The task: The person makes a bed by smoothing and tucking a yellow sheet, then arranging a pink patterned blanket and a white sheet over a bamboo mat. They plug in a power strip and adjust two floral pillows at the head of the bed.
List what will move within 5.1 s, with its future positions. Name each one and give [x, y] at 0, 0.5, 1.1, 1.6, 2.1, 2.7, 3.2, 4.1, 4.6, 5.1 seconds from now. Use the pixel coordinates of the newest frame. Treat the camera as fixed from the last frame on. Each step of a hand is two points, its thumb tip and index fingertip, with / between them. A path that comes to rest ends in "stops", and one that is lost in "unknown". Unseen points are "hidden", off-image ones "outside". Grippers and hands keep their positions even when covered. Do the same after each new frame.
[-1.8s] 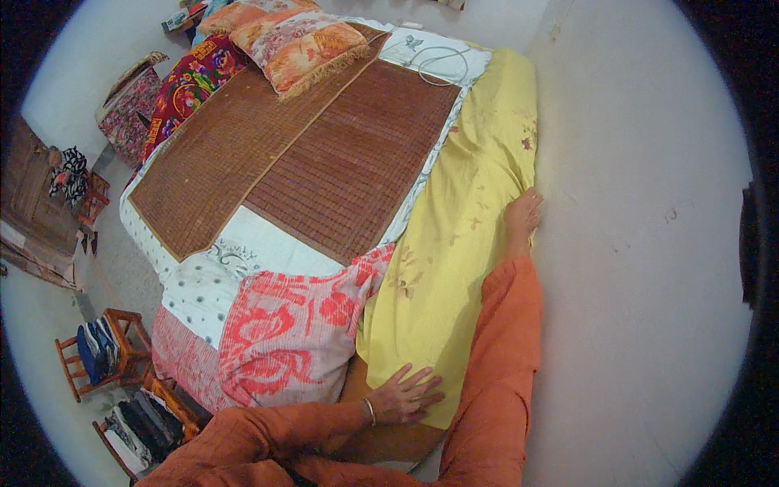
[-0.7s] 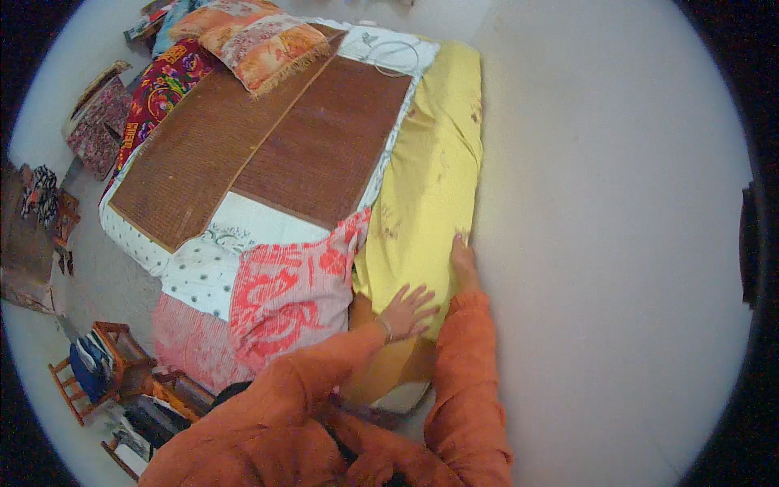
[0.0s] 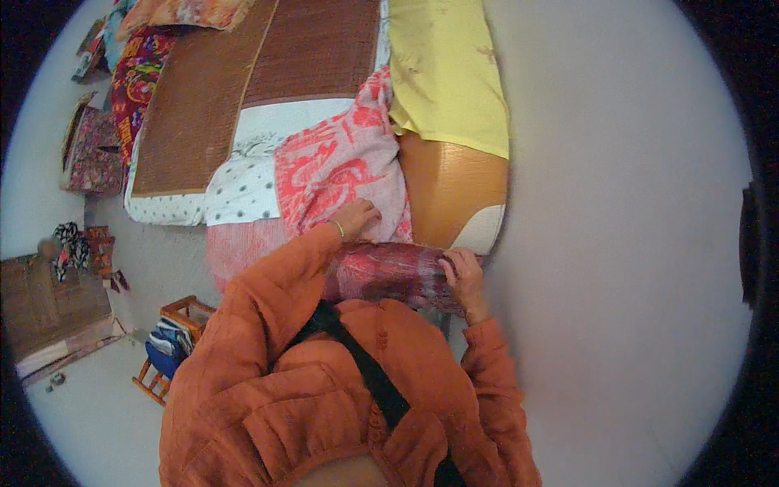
pink patterned blanket: [338, 195] [345, 201] [477, 166] [464, 108] [450, 108] [437, 128] [439, 131] [439, 127] [436, 127] [441, 131]
left hand: [372, 240]/[377, 217] [328, 220]/[301, 200] [531, 51]/[524, 58] [564, 61]/[574, 72] [563, 100]/[574, 107] [502, 179]/[502, 142] [500, 180]/[509, 164] [489, 210]/[505, 202] [484, 212]/[496, 206] [489, 218]/[503, 209]
right hand: [444, 260]/[448, 252] [373, 275]/[369, 265] [518, 268]/[525, 262] [503, 269]/[533, 256] [497, 38]/[505, 31] [482, 30]/[503, 32] [458, 76]/[462, 66] [479, 49]/[488, 32] [470, 48]/[484, 37] [477, 41]/[492, 49]

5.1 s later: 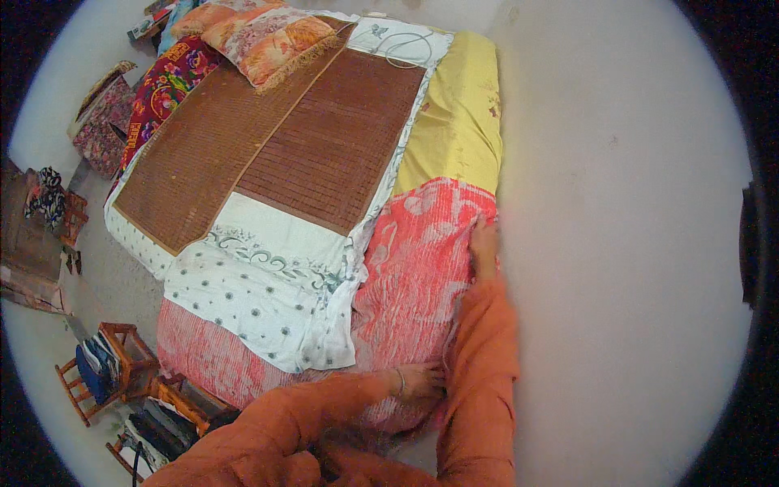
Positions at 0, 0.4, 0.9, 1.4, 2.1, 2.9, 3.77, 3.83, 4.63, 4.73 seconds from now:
pink patterned blanket: [409, 298] [413, 305] [409, 318] [401, 337] [394, 342] [384, 378] [383, 382] [387, 383] [379, 391] [379, 392]
left hand: [425, 403]/[443, 397] [423, 397]/[442, 391] [420, 399]/[442, 391] [388, 426]/[404, 418] [377, 411]/[402, 406] [419, 368]/[448, 363] [443, 386]/[449, 371] [442, 386]/[449, 371] [434, 398]/[450, 385] [433, 398]/[449, 387]
right hand: [476, 218]/[488, 226] [477, 240]/[480, 252] [465, 286]/[473, 291] [459, 325]/[470, 330] [439, 351]/[458, 348] [424, 416]/[438, 415] [422, 416]/[421, 410] [422, 417]/[420, 412] [417, 419]/[418, 418] [417, 418]/[421, 418]

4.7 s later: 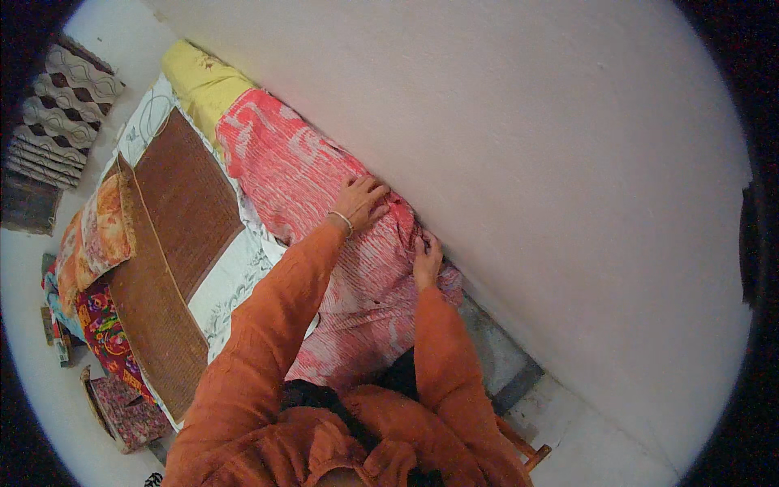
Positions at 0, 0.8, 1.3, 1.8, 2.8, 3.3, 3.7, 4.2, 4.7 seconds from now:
pink patterned blanket: [360, 258] [364, 254] [367, 257] [364, 261] [320, 216] [278, 191] [283, 197] [278, 195] [278, 192]
left hand: [386, 208]/[384, 188] [388, 210]/[384, 192] [391, 210]/[385, 190] [386, 209]/[381, 190] [376, 215]/[374, 192] [337, 204]/[323, 176] [340, 197]/[327, 178] [347, 193]/[335, 173] [352, 194]/[341, 170]
right hand: [419, 237]/[424, 234] [428, 250]/[431, 251] [439, 264]/[444, 260] [438, 267]/[444, 258] [372, 202]/[379, 186] [331, 172]/[351, 155] [297, 156]/[308, 131] [239, 120]/[232, 113] [223, 119]/[218, 106]

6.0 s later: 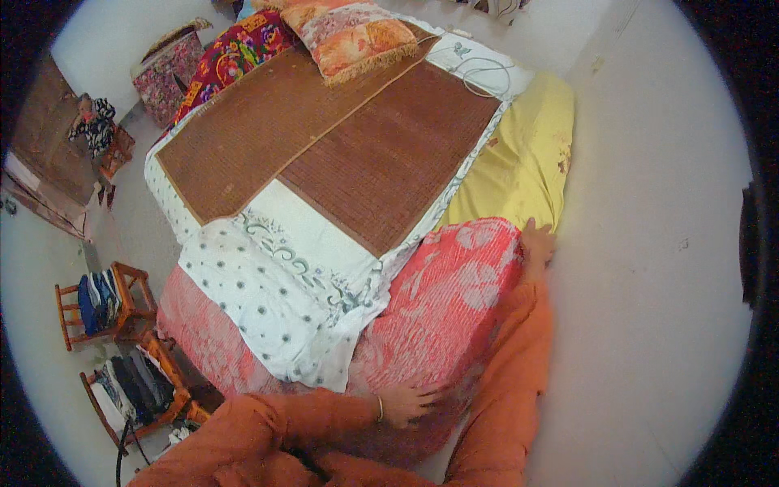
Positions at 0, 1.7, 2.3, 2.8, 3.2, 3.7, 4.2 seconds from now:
pink patterned blanket: [426, 331] [346, 404] stops
white patterned sheet: [280, 282] [258, 276] [260, 269] [249, 252] [270, 271] [282, 282] [251, 273]
left hand: [414, 429]/[439, 411] [249, 359]/[263, 341] [303, 310]/[310, 295] [266, 291]/[279, 286] [281, 335]/[287, 334] [276, 371]/[303, 369] [200, 351]/[213, 341]
right hand: [532, 220]/[549, 220] [318, 338]/[326, 337] [304, 310]/[323, 308] [271, 318]/[281, 307] [278, 340]/[279, 330] [303, 383]/[315, 379] [387, 435]/[414, 442]

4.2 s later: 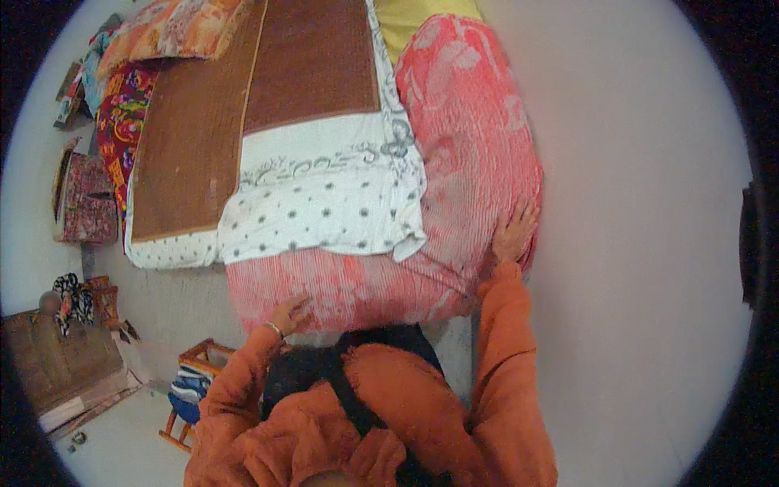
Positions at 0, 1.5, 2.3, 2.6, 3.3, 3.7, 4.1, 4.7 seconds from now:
left hand: [306, 313]/[308, 294] [370, 391]/[372, 381] [363, 444]/[373, 438] [308, 447]/[320, 443] [252, 427]/[255, 422] [254, 430]/[258, 424] [241, 423]/[243, 416] [219, 369]/[223, 359]
right hand: [499, 211]/[521, 196] [382, 454]/[379, 469] outside outside outside outside/[222, 485] [238, 291]/[240, 277] [262, 244]/[273, 219]

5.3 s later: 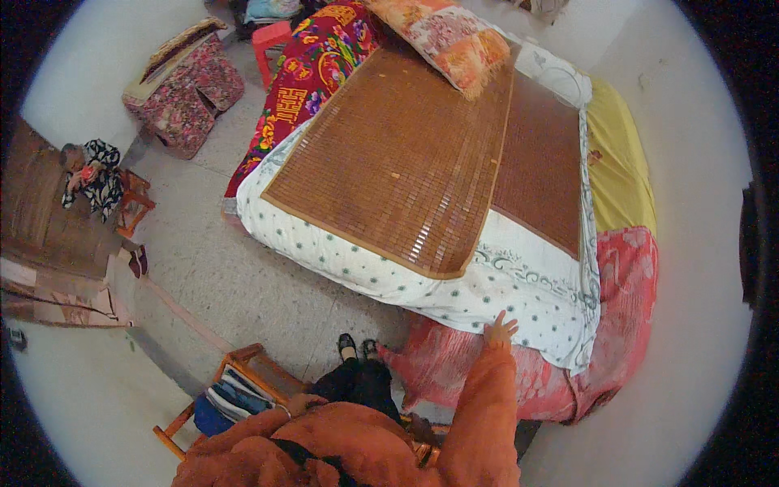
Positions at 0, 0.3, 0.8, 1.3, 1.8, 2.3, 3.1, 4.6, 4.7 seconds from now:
left hand: [319, 410]/[325, 403] [297, 387]/[301, 380] [276, 347]/[281, 340] [192, 319]/[198, 315] [164, 332]/[170, 336] [125, 269]/[131, 275] [199, 80]/[206, 79] outside outside
right hand: [485, 326]/[504, 311] [477, 318]/[497, 312] [406, 302]/[425, 283] [271, 267]/[275, 254] [100, 195]/[98, 193] [86, 112]/[83, 115] [188, 28]/[187, 29] outside outside

